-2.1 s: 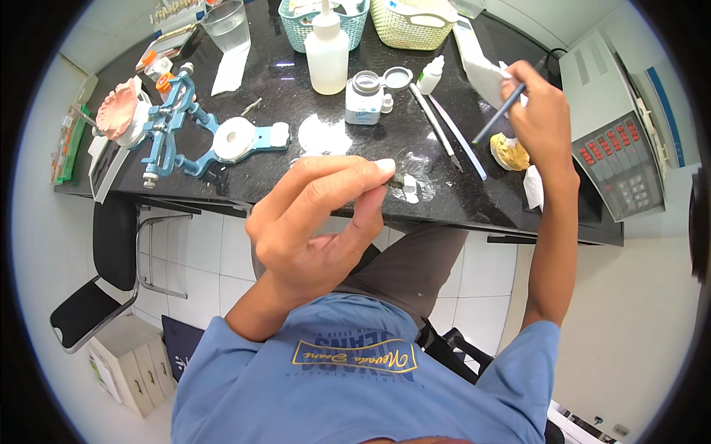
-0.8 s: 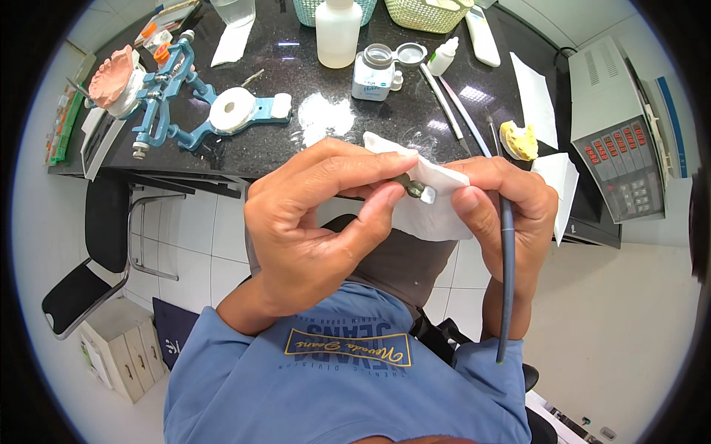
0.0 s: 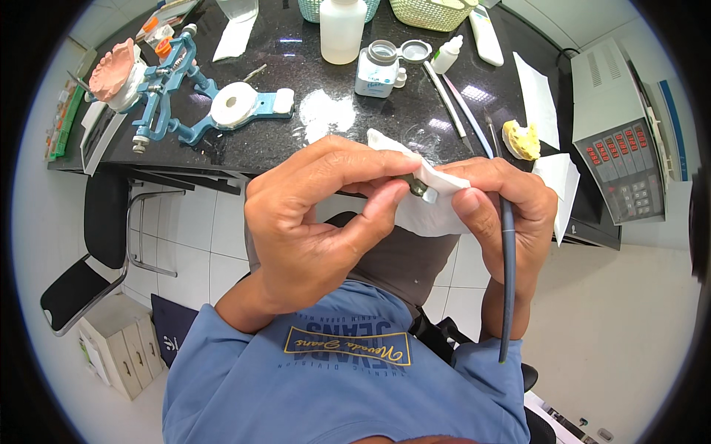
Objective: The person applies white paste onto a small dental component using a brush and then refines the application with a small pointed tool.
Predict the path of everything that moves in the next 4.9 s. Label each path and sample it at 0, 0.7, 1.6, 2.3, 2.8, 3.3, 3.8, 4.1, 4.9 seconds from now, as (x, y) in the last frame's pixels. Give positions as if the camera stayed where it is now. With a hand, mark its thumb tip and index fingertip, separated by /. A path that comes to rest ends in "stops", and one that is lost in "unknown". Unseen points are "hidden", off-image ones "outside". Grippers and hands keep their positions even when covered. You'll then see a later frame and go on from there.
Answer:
small green dental piece with white tip: (420, 189) (413, 186) (400, 175) (413, 181) (416, 187) (407, 182) (367, 170) (375, 169) (379, 169)
dark blue paintbrush: (508, 233) (511, 227) (487, 211) (511, 236) (479, 246) (468, 237) (571, 134) (594, 137) (466, 79)
folded white tissue: (428, 186) (433, 155) (409, 157) (458, 154) (409, 172) (398, 165) (519, 115) (495, 109) (495, 109)
left hand: (390, 189)/(404, 158) (391, 183)/(401, 159) (387, 172)/(397, 157) (381, 196)/(388, 178) (387, 205)/(398, 182) (377, 201)/(390, 183) (343, 177)/(348, 157) (345, 171)/(355, 154) (356, 180)/(361, 155)
right hand: (448, 193)/(437, 174) (468, 168)/(466, 148) (425, 204)/(424, 178) (500, 168)/(491, 154) (443, 193)/(442, 174) (429, 189)/(427, 170) (561, 89)/(555, 91) (577, 84)/(572, 70) (475, 107)/(480, 93)

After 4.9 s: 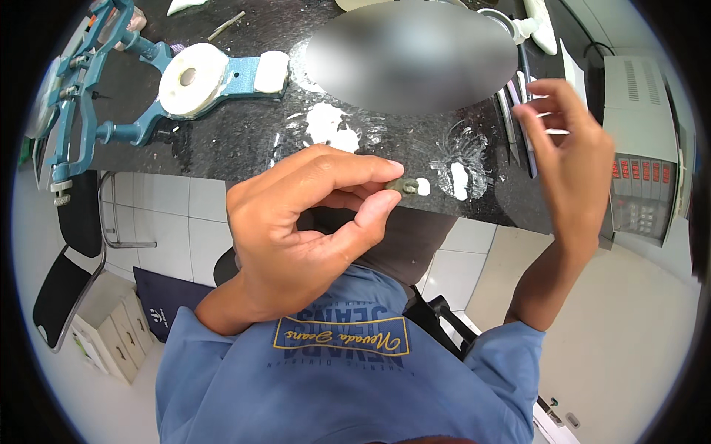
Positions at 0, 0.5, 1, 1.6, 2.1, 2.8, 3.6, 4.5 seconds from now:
small green dental piece with white tip: (412, 186) (403, 177) (392, 173) (391, 173) (392, 166) (391, 175) stops
silver craft knife: (507, 117) (591, 163) (465, 252) (452, 255) (424, 279) (458, 245) stops
left hand: (376, 194)/(390, 166) (379, 200)/(380, 174) (379, 199)/(366, 173) stops
right hand: (529, 105)/(538, 89) (574, 156)/(589, 150) (426, 237)/(467, 224) (414, 254)/(443, 234) (403, 278)/(421, 274) (418, 233)/(451, 221) (417, 232)/(444, 218) (415, 237)/(442, 226)

